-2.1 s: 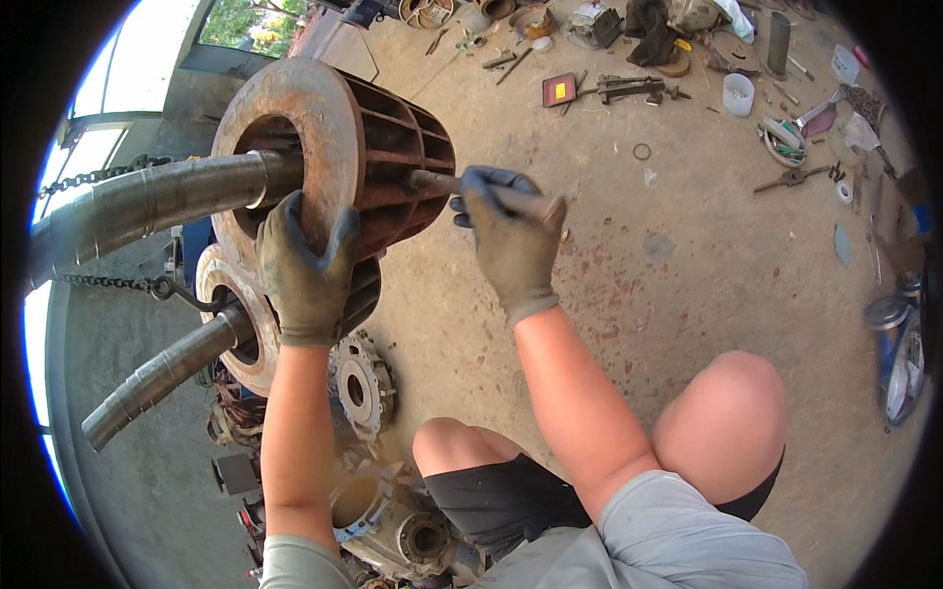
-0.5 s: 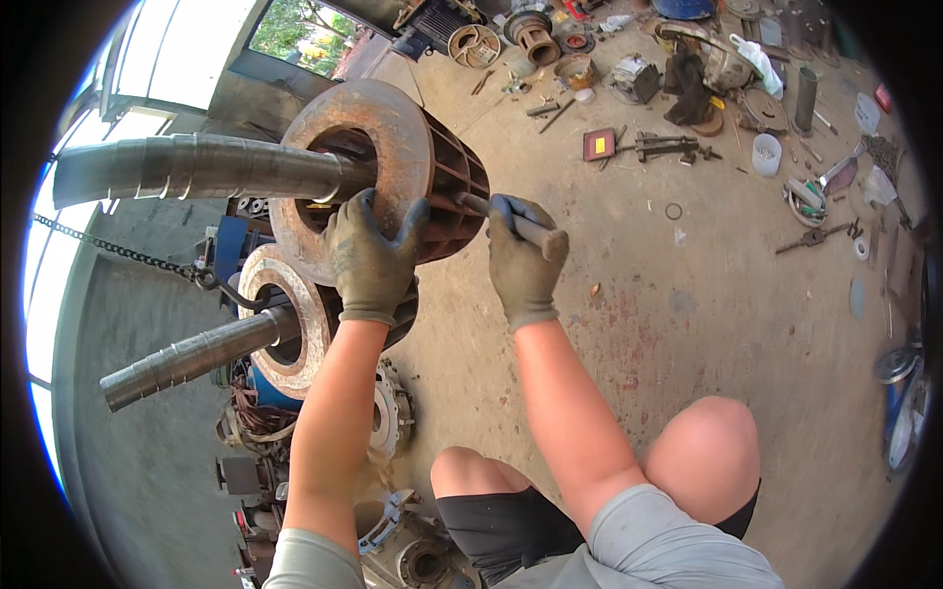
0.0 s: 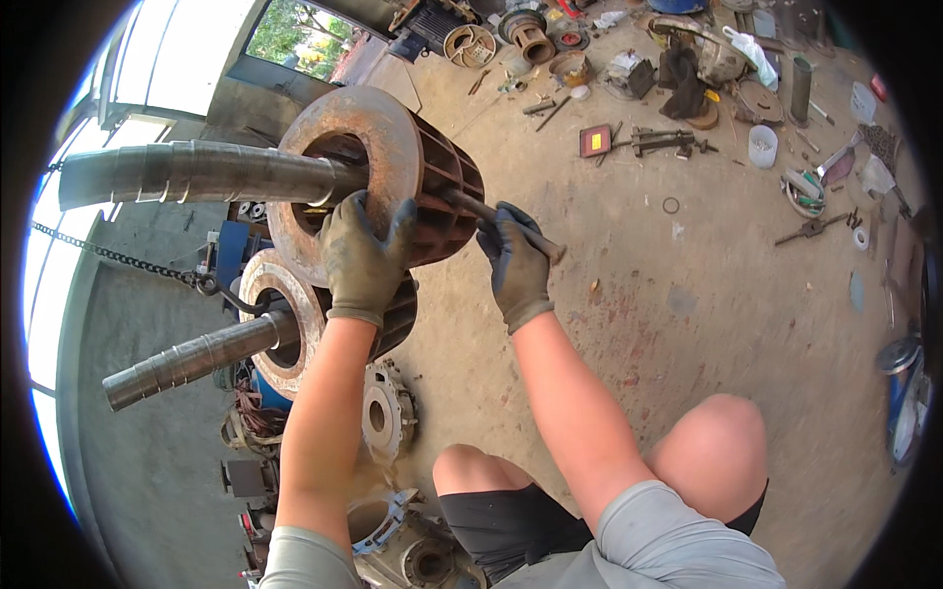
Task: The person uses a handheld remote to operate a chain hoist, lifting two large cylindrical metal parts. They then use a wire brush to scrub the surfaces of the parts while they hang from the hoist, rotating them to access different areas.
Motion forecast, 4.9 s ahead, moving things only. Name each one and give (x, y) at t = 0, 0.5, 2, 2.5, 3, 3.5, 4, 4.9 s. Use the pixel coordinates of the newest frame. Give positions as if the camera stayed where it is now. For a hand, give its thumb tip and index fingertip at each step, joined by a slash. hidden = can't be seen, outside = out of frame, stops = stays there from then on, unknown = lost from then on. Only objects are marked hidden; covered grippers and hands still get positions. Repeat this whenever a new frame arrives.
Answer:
steel chisel: (501, 222) (480, 214) (517, 214) (504, 240) (530, 228) (515, 227) (483, 221) (454, 208)
left hand: (408, 209)/(365, 196) (396, 208)/(362, 198) (391, 224)/(361, 207) (397, 202)/(363, 187) (395, 214)/(365, 169) (400, 203)/(367, 158) (395, 192)/(362, 159) unknown
right hand: (499, 214)/(494, 206) (496, 193)/(475, 192) (530, 183)/(502, 198) (487, 216)/(486, 226) (525, 201)/(511, 208) (510, 203)/(506, 210) (457, 219)/(451, 210) (436, 209)/(432, 201)

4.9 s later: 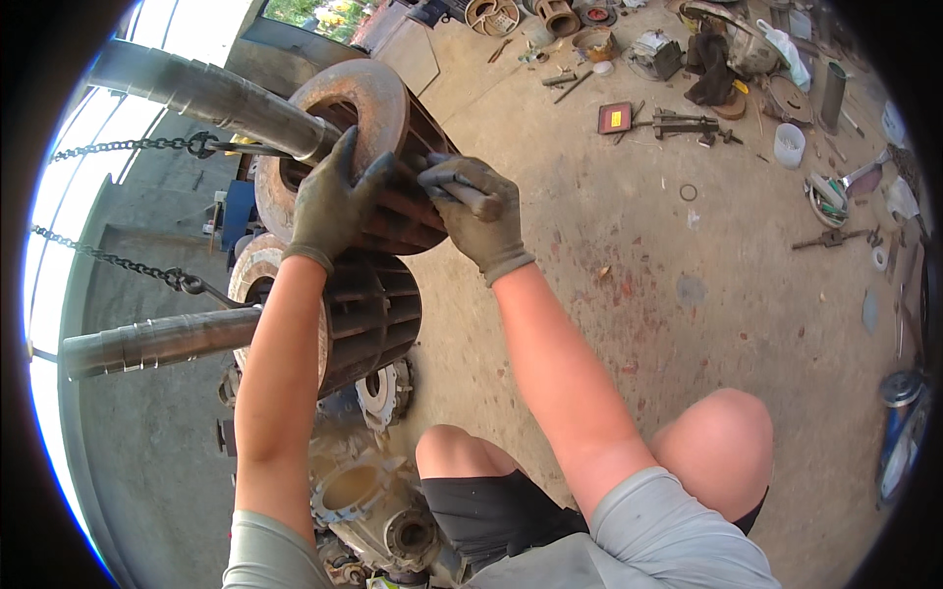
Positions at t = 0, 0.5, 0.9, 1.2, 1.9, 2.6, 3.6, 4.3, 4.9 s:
rusty red finned rotor with steel shaft: (366, 158) (364, 155) (370, 155) (368, 152) (372, 146) (356, 158) (298, 242) stops
gray finned rotor with steel shaft: (336, 315) (336, 315) (336, 315) (336, 315) (336, 315) (336, 315) (281, 332) stops
steel chisel: (460, 188) (476, 197) (470, 204) (470, 208) (485, 208) (469, 237) (450, 210) (460, 209) (478, 200)
right hand: (439, 188)/(435, 180) (451, 191)/(445, 186) (448, 202)/(442, 196) (456, 206)/(448, 203) (462, 199)/(460, 192) (448, 234)/(442, 229) (435, 218)/(411, 215) (458, 224)/(436, 228) (450, 206)/(434, 203)

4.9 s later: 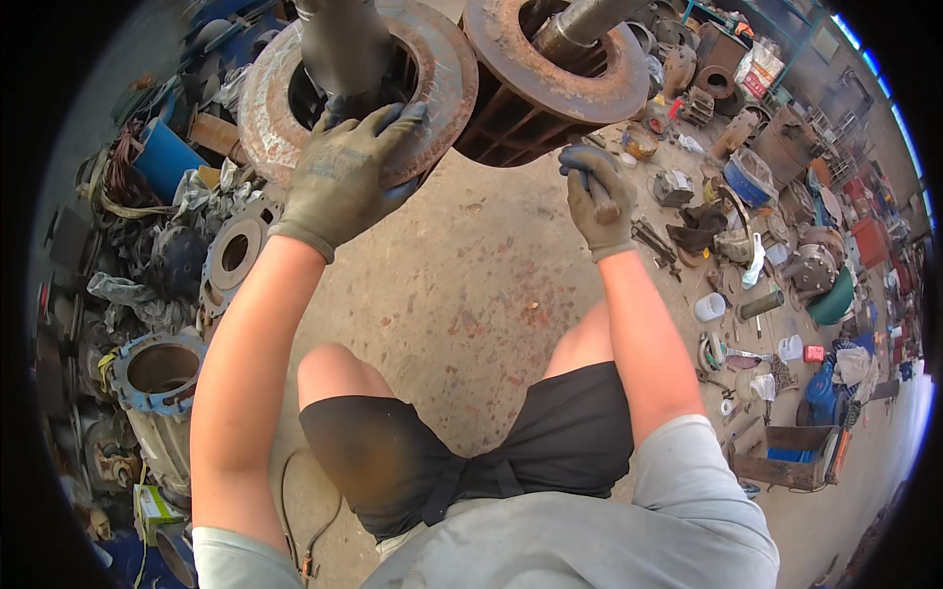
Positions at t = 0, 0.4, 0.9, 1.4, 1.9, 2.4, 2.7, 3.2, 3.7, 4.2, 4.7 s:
gray finned rotor with steel shaft: (359, 100) (365, 99) (371, 95) (373, 93) (371, 96) (364, 106) (362, 100) (359, 103) (359, 106) (362, 107) (415, 123)
steel chisel: (595, 186) (596, 186) (583, 194) (541, 200) (546, 206) (556, 201) (541, 212) (561, 216) (524, 212) (555, 201) (569, 193)
left hand: (406, 181)/(416, 109) (408, 173)/(422, 104) (416, 174)/(431, 104) (419, 178)/(433, 110) (424, 191)/(433, 121) (422, 192)/(440, 122) (418, 196)/(436, 126) (413, 202)/(429, 131) (410, 204)/(424, 131) (414, 193)/(424, 119) (408, 186)/(408, 85)
right hand: (566, 167)/(562, 154) (573, 170)/(566, 156) (565, 201)/(562, 179) (529, 206)/(519, 181) (543, 206)/(528, 177) (531, 229)/(518, 185) (508, 241)/(500, 187) (545, 239)/(524, 203) (517, 213)/(506, 174) (537, 174)/(539, 151) (591, 203)/(580, 178)

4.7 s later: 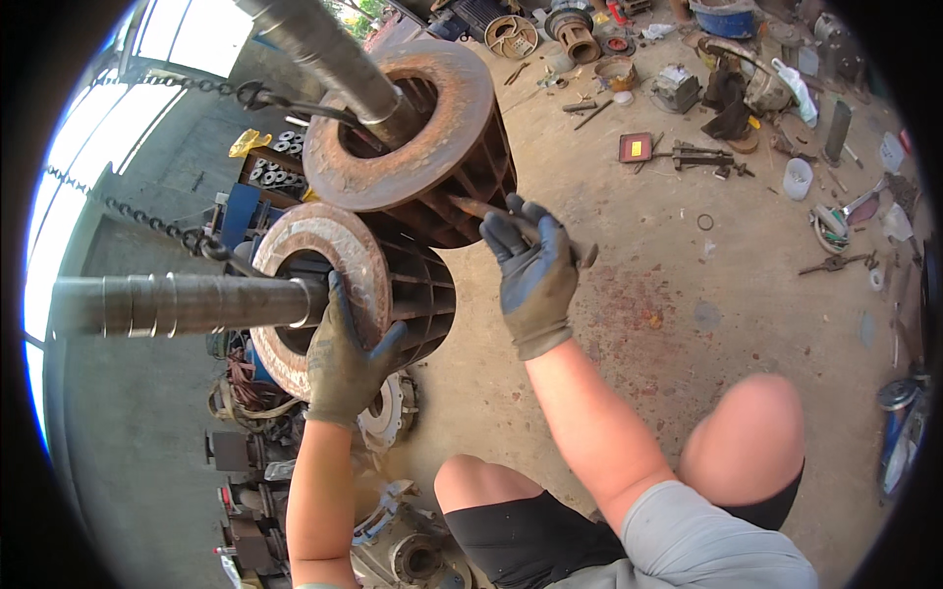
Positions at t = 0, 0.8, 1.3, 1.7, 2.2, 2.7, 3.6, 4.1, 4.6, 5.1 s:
gray finned rotor with steel shaft: (354, 297) (369, 291) (361, 288) (355, 292) (341, 299) (338, 306) (334, 323) (338, 324) (338, 319) (336, 307)
steel chisel: (522, 230) (511, 222) (493, 203) (503, 198) (499, 196) (521, 199) (489, 231) (474, 232) (477, 239) (458, 198)
left hand: (393, 334)/(332, 274) (391, 319)/(334, 266) (403, 307)/(340, 258) (415, 299)/(341, 252) (423, 300)/(348, 258) (411, 357)/(346, 278) (401, 418)/(350, 334) (415, 409)/(355, 327) (424, 393)/(362, 316) (421, 370)/(368, 304)
right hand: (548, 220)/(522, 206) (510, 219)/(497, 211) (492, 188)/(481, 186) (493, 182)/(483, 179) (494, 175)/(487, 181) (497, 185)/(489, 192) (499, 227)/(488, 215) (458, 225)/(453, 214) (472, 237)/(457, 230) (443, 208)/(430, 197)

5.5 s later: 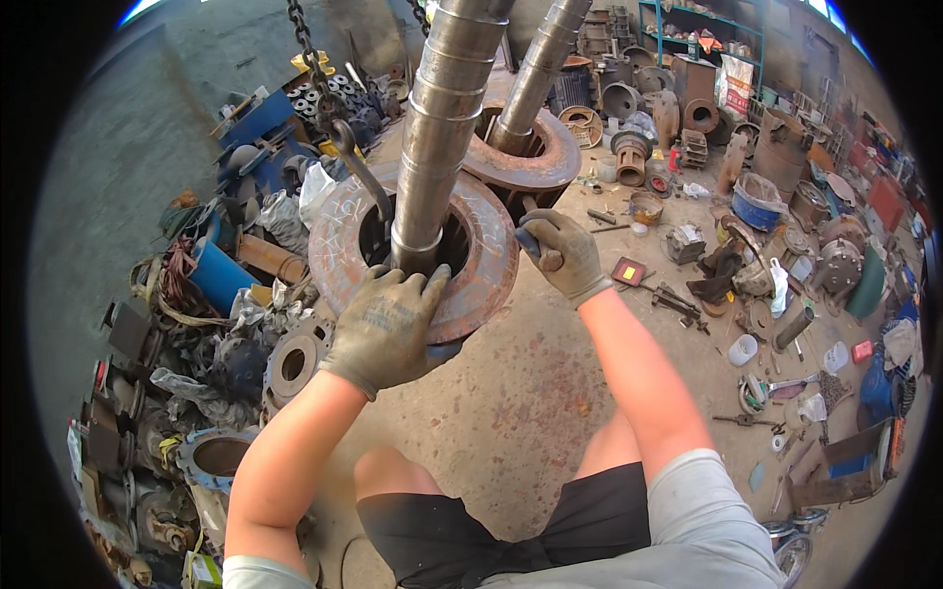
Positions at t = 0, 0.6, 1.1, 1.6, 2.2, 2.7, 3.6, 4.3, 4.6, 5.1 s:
gray finned rotor with steel shaft: (415, 256) (414, 257) (408, 260) (402, 261) (395, 262) (393, 262) (392, 265) (391, 259) stops
steel chisel: (541, 239) (549, 239) (524, 287) (509, 288) (527, 286) (538, 277) (538, 274) (528, 270) (516, 269) (529, 257)
left hand: (452, 346)/(441, 268) (442, 348)/(438, 267) (427, 360)/(431, 276) (405, 367)/(418, 282) (392, 365)/(409, 285) (393, 366)/(409, 285) (394, 363)/(408, 282) (399, 355)/(407, 275) (398, 351)/(407, 271) (395, 349)/(404, 268)
right hand: (527, 239)/(530, 234) (529, 237)/(534, 225) (522, 286)/(516, 264) (508, 320)/(503, 290) (512, 297)/(516, 284) (520, 268)/(526, 266) (525, 248)/(518, 252) (516, 242)/(509, 247) (500, 252)/(506, 249) (508, 244)/(511, 253)

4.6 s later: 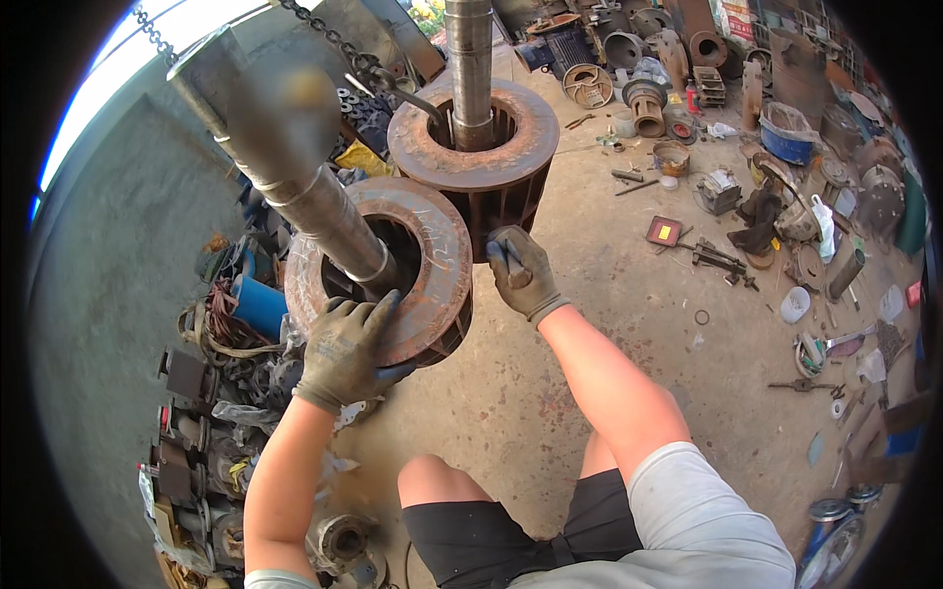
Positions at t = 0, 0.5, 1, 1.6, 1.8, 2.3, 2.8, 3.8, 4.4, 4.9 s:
rusty red finned rotor with steel shaft: (474, 162) (474, 162) (474, 162) (474, 162) (474, 162) (474, 162) (474, 162) (428, 265) (399, 281) (386, 285)
gray finned rotor with steel shaft: (380, 274) (385, 273) (382, 274) (377, 274) (388, 273) (443, 288) (415, 315) stops
steel chisel: (511, 262) (522, 247) (491, 243) (529, 232) (571, 232) (688, 305) (835, 427) (376, 248) (377, 238) (389, 243)
left hand: (400, 366)/(392, 290) (398, 364)/(389, 287) (394, 368)/(386, 290) (397, 363)/(387, 286) (430, 361)/(406, 289) (571, 295)/(554, 242) (345, 273)/(318, 243) (381, 234)/(336, 231) (361, 248)/(326, 262) (329, 274)/(323, 279)
right hand: (491, 247)/(496, 243) (496, 238)/(502, 247) (475, 228)/(476, 239) (518, 214)/(515, 220) (573, 210)/(568, 210) (717, 278)/(709, 270) unknown

